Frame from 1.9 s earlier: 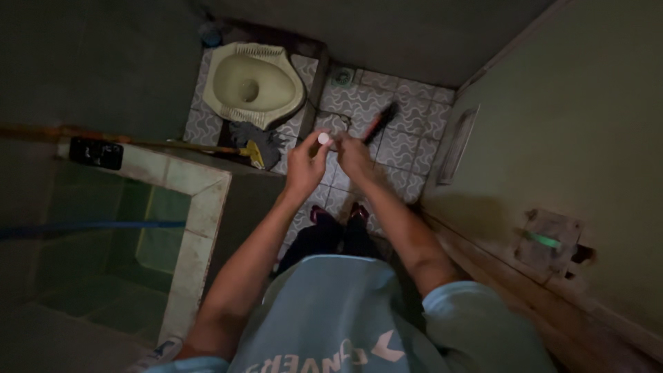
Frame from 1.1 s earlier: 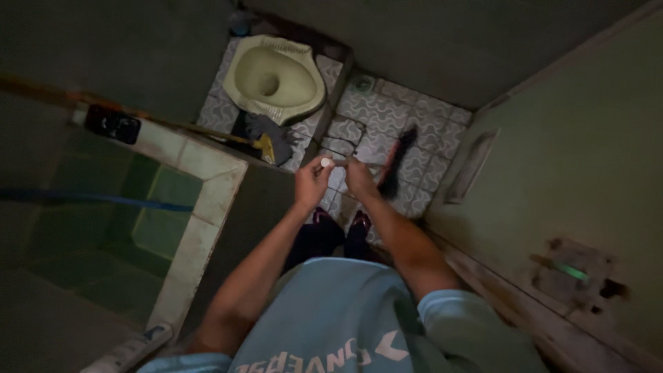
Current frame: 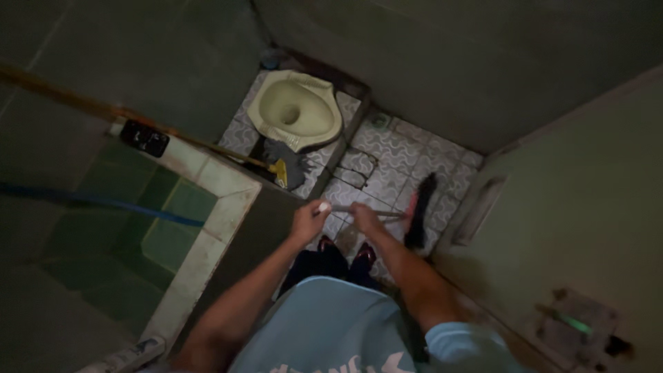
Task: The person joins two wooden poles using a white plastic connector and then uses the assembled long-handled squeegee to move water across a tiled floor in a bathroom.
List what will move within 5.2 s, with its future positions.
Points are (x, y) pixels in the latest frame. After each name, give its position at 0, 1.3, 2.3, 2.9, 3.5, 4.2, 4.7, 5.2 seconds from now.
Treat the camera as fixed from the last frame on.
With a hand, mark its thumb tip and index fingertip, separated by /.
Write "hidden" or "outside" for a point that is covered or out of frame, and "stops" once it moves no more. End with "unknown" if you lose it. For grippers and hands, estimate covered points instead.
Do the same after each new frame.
long-handled floor broom with red head and black bristles: (408, 214) (406, 206) (421, 209) (395, 173) (435, 216) (402, 199) (428, 205) (400, 181)
left hand: (330, 209)/(326, 203) (329, 205)/(327, 199) (377, 192)/(377, 180) (357, 183)/(355, 171) (365, 204)/(365, 194) (331, 204)/(332, 205) (356, 216)/(348, 217) (351, 183)/(332, 192)
right hand: (350, 213)/(350, 211) (350, 205)/(351, 203) (376, 197)/(377, 193) (360, 181)/(358, 175) (378, 205)/(379, 203) (344, 208)/(341, 204) (373, 211)/(372, 211) (351, 189)/(351, 186)

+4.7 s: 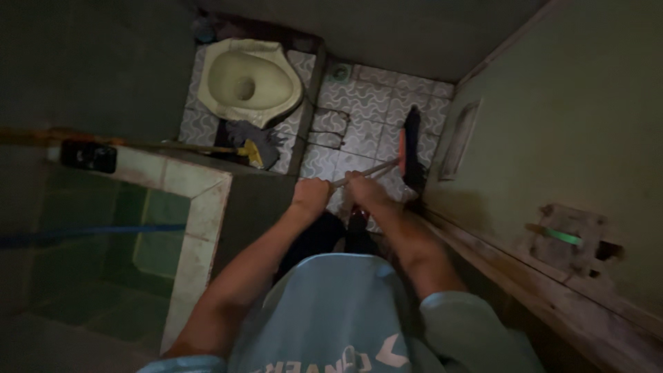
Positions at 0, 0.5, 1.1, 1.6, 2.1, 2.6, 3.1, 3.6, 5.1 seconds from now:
long-handled floor broom with red head and black bristles: (400, 161) (364, 143) (404, 176) (371, 125) (401, 163) (395, 162) (381, 166) (394, 173) (381, 152)
left hand: (330, 190)/(323, 193) (309, 159)/(294, 173) (345, 171)/(338, 173) (344, 158)/(336, 164) (387, 175)/(385, 169) (378, 186)/(371, 185) (329, 189)/(325, 195) (343, 186)/(339, 195) (322, 167)/(320, 175)
right hand: (346, 180)/(346, 180) (319, 163)/(319, 160) (356, 182)/(355, 173) (348, 153)/(343, 146) (374, 180)/(376, 173) (373, 189)/(376, 175) (353, 193)/(350, 181) (366, 193)/(361, 184) (349, 171)/(345, 170)

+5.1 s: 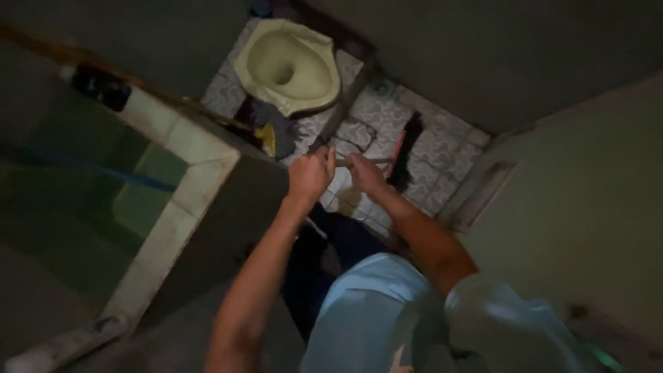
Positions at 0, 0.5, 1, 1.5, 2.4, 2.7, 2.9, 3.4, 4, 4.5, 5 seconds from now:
long-handled floor broom with red head and black bristles: (394, 159) (412, 173) (403, 139) (411, 172) (413, 151) (379, 118) (411, 132) (381, 129) (414, 160) (393, 145) (408, 161)
left hand: (333, 150)/(327, 158) (334, 154)/(328, 160) (352, 129)/(347, 127) (330, 155)/(325, 160) (346, 142)/(338, 145) (342, 133)/(335, 132) (358, 145)/(350, 140) (320, 141)/(313, 149) (339, 147)/(334, 149) (316, 121)/(311, 124) (342, 142)/(336, 143)
right hand: (352, 165)/(348, 163) (357, 172)/(357, 171) (366, 146)/(362, 135) (357, 169)/(356, 174) (366, 157)/(365, 153) (349, 137)/(349, 132) (371, 150)/(372, 139) (344, 147)/(342, 142) (365, 158)/(364, 157) (348, 141)/(346, 138) (360, 156)/(355, 155)

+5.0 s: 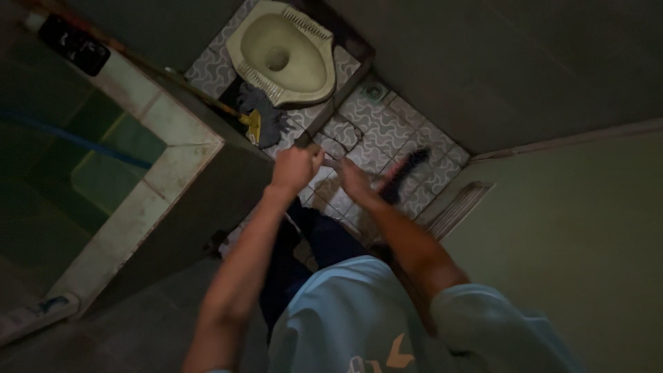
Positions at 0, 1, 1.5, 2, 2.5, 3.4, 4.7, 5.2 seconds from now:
long-handled floor broom with red head and black bristles: (387, 176) (383, 141) (394, 175) (367, 140) (403, 174) (398, 169) (396, 177) (367, 158)
left hand: (324, 152)/(318, 153) (320, 155)/(313, 155) (323, 160)/(321, 156) (327, 156)/(317, 154) (344, 152)/(337, 152) (345, 163)/(339, 165) (333, 197)/(328, 196) (321, 202)/(314, 201)
right hand: (341, 166)/(336, 165) (339, 149)/(337, 147) (348, 175)/(348, 172) (339, 151)/(335, 154) (363, 169)/(362, 167) (357, 172)/(354, 171) (353, 190)/(350, 188) (340, 186)/(333, 181)

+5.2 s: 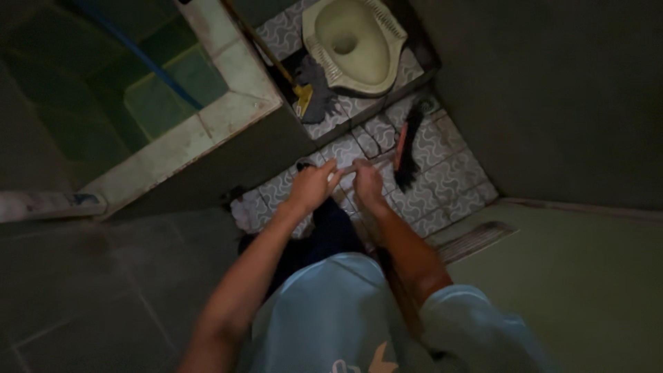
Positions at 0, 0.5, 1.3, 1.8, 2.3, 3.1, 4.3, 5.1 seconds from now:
long-handled floor broom with red head and black bristles: (397, 151) (425, 196) (431, 152) (434, 200) (451, 169) (388, 162) (414, 185) (406, 165)
left hand: (340, 175)/(333, 172) (396, 147)/(393, 140) (428, 122)/(417, 131) (397, 142)/(390, 146) (424, 131)/(414, 137) (350, 151)/(345, 156) (346, 172)/(351, 159) (349, 154)/(356, 142)
right hand: (360, 173)/(354, 166) (392, 178)/(391, 163) (397, 156)/(406, 139) (391, 178)/(395, 173) (411, 162)/(411, 157) (356, 166)/(354, 166) (373, 181)/(372, 175) (362, 165)/(361, 161)

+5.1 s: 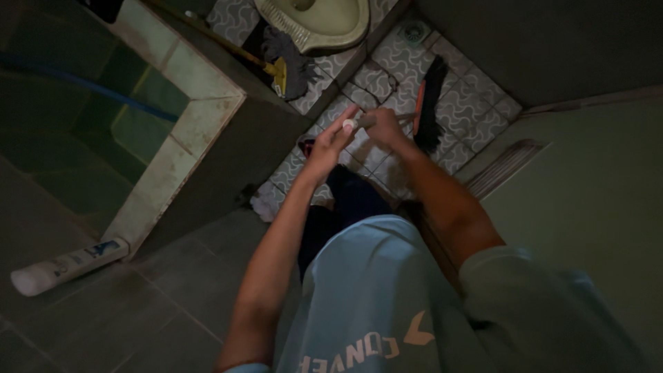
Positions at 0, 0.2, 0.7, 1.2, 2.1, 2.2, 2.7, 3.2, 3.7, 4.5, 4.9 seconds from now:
long-handled floor broom with red head and black bristles: (416, 114) (420, 119) (437, 120) (435, 123) (473, 125) (468, 123) (461, 102) (485, 115) (499, 108) (489, 100) (490, 123)
left hand: (349, 126)/(353, 108) (345, 126)/(350, 113) (350, 143)/(346, 130) (358, 144)/(353, 133) (411, 99)/(406, 86) (396, 95)/(392, 87) (396, 68)/(393, 56) (391, 88)/(386, 79) (423, 85)/(424, 74) (422, 86)/(420, 76) (420, 101)/(416, 95)
right hand: (368, 127)/(366, 122) (361, 126)/(365, 120) (389, 135)/(387, 131) (389, 137)/(387, 131) (426, 118)/(423, 108) (414, 114)/(414, 102) (409, 99)/(405, 87) (412, 109)/(408, 102) (432, 107)/(431, 94) (428, 113)/(431, 95) (428, 118)/(428, 114)

